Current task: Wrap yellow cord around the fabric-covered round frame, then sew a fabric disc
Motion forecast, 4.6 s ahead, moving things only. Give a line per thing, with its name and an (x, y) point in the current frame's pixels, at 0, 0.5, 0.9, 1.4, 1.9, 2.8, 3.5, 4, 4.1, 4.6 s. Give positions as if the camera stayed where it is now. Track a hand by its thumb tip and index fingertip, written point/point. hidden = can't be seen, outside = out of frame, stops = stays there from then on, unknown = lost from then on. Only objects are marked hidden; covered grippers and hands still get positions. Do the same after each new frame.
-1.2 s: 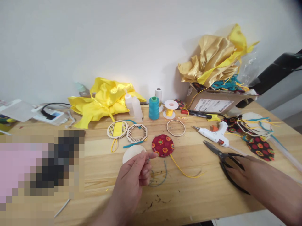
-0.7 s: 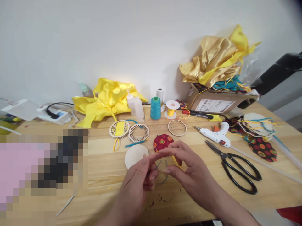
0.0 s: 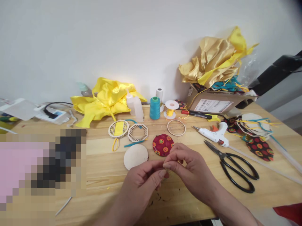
thin teal thread: (164, 169) (164, 172) (163, 173) (160, 170) (160, 168) (154, 165) (155, 164) (157, 162) (157, 162) (160, 169)
left hand: (165, 169)/(170, 166) (155, 161)/(158, 166) (153, 159)/(156, 161) (153, 158)/(156, 160) (153, 152)/(159, 154) (152, 151)/(154, 154) (153, 154)/(155, 155) (155, 158)/(158, 157) (155, 157)/(158, 157) (155, 155)/(158, 161)
right hand: (165, 163)/(168, 172) (174, 145)/(170, 148) (166, 149)/(167, 152) (169, 138)/(170, 144) (165, 140)/(165, 147) (162, 167)/(160, 174) (166, 168)/(161, 175) (164, 166)/(161, 173) (165, 166)/(161, 174) (169, 164)/(165, 170)

